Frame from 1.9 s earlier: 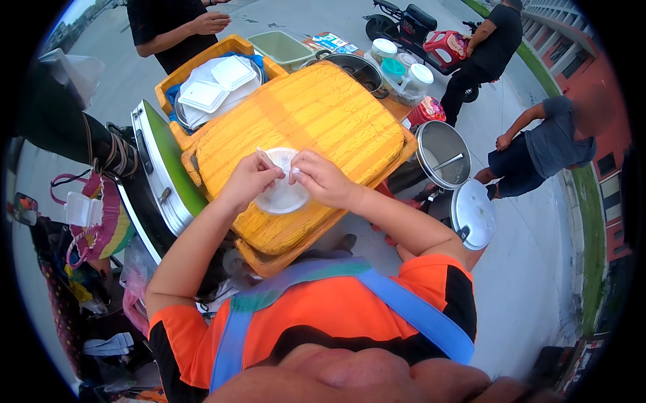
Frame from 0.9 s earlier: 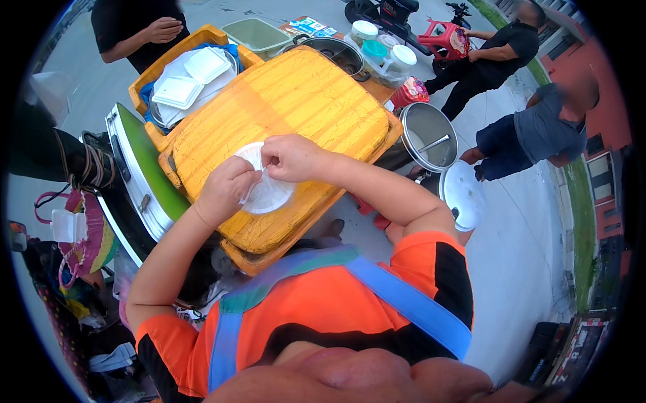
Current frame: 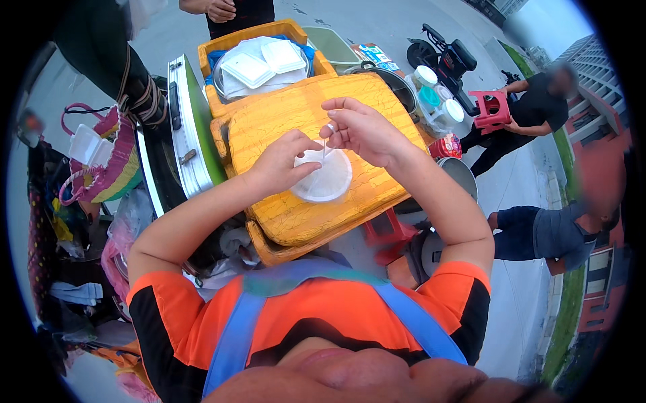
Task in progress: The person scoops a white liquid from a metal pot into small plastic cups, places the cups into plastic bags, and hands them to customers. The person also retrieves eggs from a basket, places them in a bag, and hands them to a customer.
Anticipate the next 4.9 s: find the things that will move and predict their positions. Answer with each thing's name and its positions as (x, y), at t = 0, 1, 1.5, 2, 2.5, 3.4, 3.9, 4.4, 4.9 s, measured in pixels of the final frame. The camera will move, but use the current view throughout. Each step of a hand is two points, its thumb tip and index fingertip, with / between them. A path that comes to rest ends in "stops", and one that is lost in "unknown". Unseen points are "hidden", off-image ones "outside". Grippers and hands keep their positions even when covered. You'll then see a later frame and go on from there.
lidded porridge cup in a clear plastic bag: (321, 172) (273, 86) (286, 108) (273, 91) (243, 63) (232, 23) hidden hidden hidden
left hand: (316, 169)/(319, 151) (286, 98)/(248, 100) (272, 127)/(264, 111) (254, 102)/(250, 98) (247, 232)/(236, 208) (201, 283)/(188, 267) (149, 282)/(145, 271) (151, 305)/(149, 299) (152, 323)/(150, 317)
right hand: (331, 113)/(324, 108) (289, 27)/(276, 29) (285, 67)/(273, 69) (269, 44)/(258, 42) (234, 20)/(227, 19) (289, 150)/(276, 137) (190, 252)/(171, 238) (179, 251)/(167, 245) (146, 238)/(132, 227)

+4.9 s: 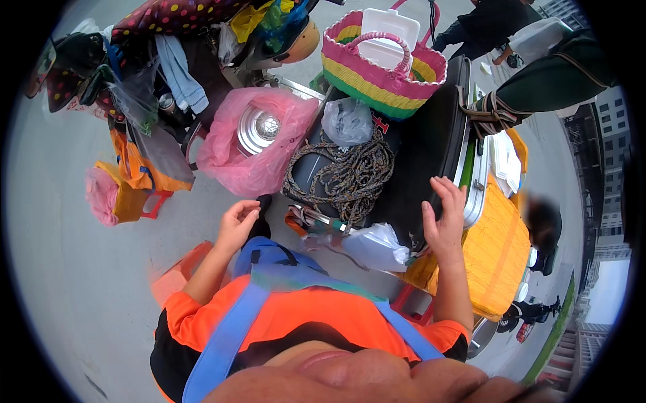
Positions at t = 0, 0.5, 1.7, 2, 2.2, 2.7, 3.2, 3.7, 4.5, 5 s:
white foam clamshell box: (388, 38) (395, 40) (462, 72) (461, 70) (459, 66) (456, 60) (453, 57) (451, 56) (449, 55) (441, 50)
left hand: (257, 211)/(259, 203) (252, 103)/(257, 97) (357, 70)/(362, 76) (389, 79)/(406, 79) (388, 85)/(403, 85) (398, 89)/(407, 88) (394, 87)/(401, 87) (390, 85)/(397, 86) (384, 76)/(391, 77) (364, 50)/(374, 50)
right hand: (430, 199)/(435, 180) (414, 47)/(417, 48) (475, 90)/(473, 90) (471, 88)/(474, 89) (469, 84)/(474, 86) (461, 77)/(465, 73) (457, 74)/(461, 70) (454, 72)/(459, 69) (448, 71)/(454, 65) (444, 67)/(449, 62)

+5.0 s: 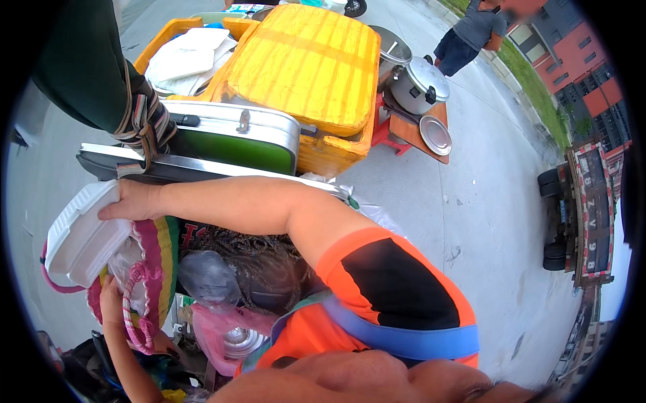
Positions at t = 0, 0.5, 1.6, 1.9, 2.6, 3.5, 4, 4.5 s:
pair of eggs: hidden (117, 352) (473, 60) (493, 68) (481, 41) (466, 33) hidden hidden
left hand: (123, 284)/(117, 271) (108, 361)/(102, 341) (467, 42)/(465, 48) (486, 53)/(484, 57) (480, 38)/(472, 34) (467, 86)/(467, 80) (424, 221)/(413, 225) (426, 264)/(420, 261)
right hand: (104, 220)/(94, 208) (110, 218)/(99, 186) (457, 282)/(459, 285) (439, 264)/(437, 269) (454, 207)/(451, 210) (457, 169)/(455, 172) (534, 102)/(533, 99) (455, 221)/(448, 229)

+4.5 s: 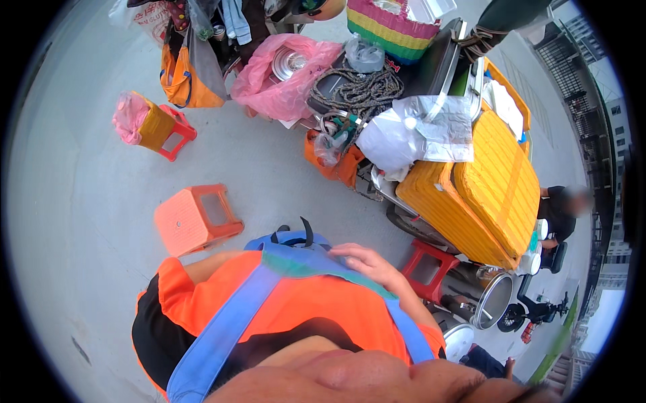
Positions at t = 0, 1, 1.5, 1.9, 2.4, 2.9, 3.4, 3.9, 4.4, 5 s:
clear round plastic cup: hidden (182, 60) (182, 58) (186, 54) (182, 58) (376, 234) (454, 301) (483, 289) (487, 287) (502, 290)
long metal ladle: (483, 311) (483, 311) (483, 311) (483, 311) (483, 311) (483, 311) (483, 311) (468, 303) (477, 306) (484, 298)
orange and grey fabric bag: (192, 73) (186, 67) (195, 71) (204, 75) (192, 72) stops
left hand: (265, 258)/(267, 259) (182, 83)/(179, 73) (183, 77)/(183, 77) (189, 69)/(193, 73) (178, 81)/(177, 77) (354, 201)/(357, 237) (452, 277)/(440, 289) (473, 276)/(465, 278) (476, 273)/(471, 274) (494, 275)/(487, 276)
right hand: (349, 260)/(337, 252) (191, 84)/(194, 82) (195, 77)/(205, 50) (198, 74)/(209, 47) (178, 104)/(195, 59) (333, 251)/(383, 239) (425, 311)/(443, 312) (475, 317)/(479, 313) (474, 320)/(473, 319) (476, 311)/(475, 311)

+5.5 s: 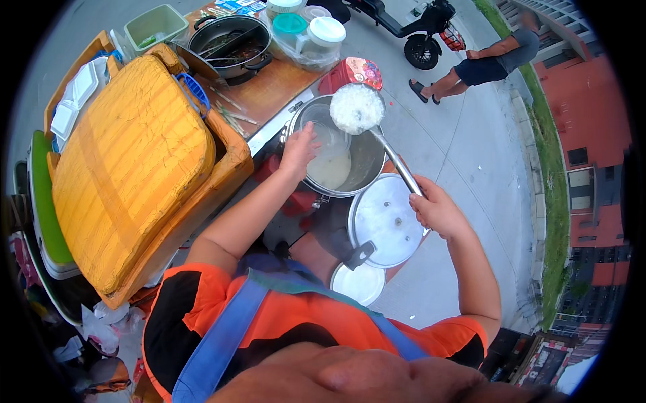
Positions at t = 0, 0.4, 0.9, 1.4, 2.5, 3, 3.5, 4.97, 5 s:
clear round plastic cup: (325, 135) (333, 140) (301, 119) (296, 131) (331, 140) (305, 138) (178, 184) (90, 241) (90, 241)
long metal ladle: (383, 142) (384, 153) (340, 153) (352, 149) (398, 147) (341, 162) hidden hidden hidden
left hand: (310, 123)/(309, 130) (309, 129)/(326, 132) (274, 111)/(292, 108) (268, 126)/(285, 119) (301, 129)/(324, 127) (256, 132)/(293, 122) (115, 209)/(152, 173) (120, 370)/(113, 376) (115, 373)/(111, 381)
right hand: (411, 198)/(408, 180) (412, 219)/(418, 191) (353, 169)/(353, 165) (368, 181)/(364, 178) (428, 209)/(423, 191) (356, 170)/(353, 165) (251, 183)/(243, 141) (145, 355)/(148, 354) (143, 359)/(146, 359)

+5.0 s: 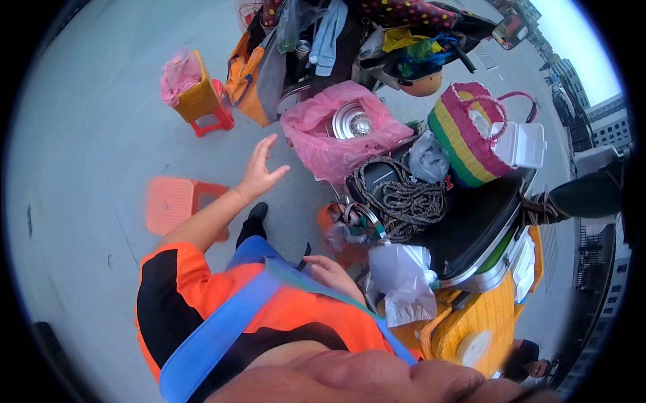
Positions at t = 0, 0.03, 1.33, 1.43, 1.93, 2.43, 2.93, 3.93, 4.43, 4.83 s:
clear round plastic lid: hidden hidden hidden hidden (239, 112) (244, 102) (263, 94) (476, 330) (474, 331) (476, 337)
orange and grey fabric bag: (252, 81) (252, 81) (256, 94) (256, 94) (252, 92) (255, 92) (258, 87) stops
left hand: (286, 178)/(278, 150) (277, 151)/(262, 122) (247, 137)/(247, 137) (245, 135)/(245, 136) (233, 126)/(236, 124) (226, 117)/(228, 117) (241, 99)/(250, 83) (487, 315)/(489, 309) (476, 319)/(471, 313) (466, 335)/(462, 334)
right hand: (314, 273)/(306, 265) (305, 259)/(297, 252) (259, 102)/(258, 96) (260, 104)/(259, 98) (244, 107)/(244, 108) (250, 95)/(251, 99) (279, 104)/(279, 105) (491, 336)/(490, 333) (482, 344)/(478, 342) (471, 352)/(468, 351)

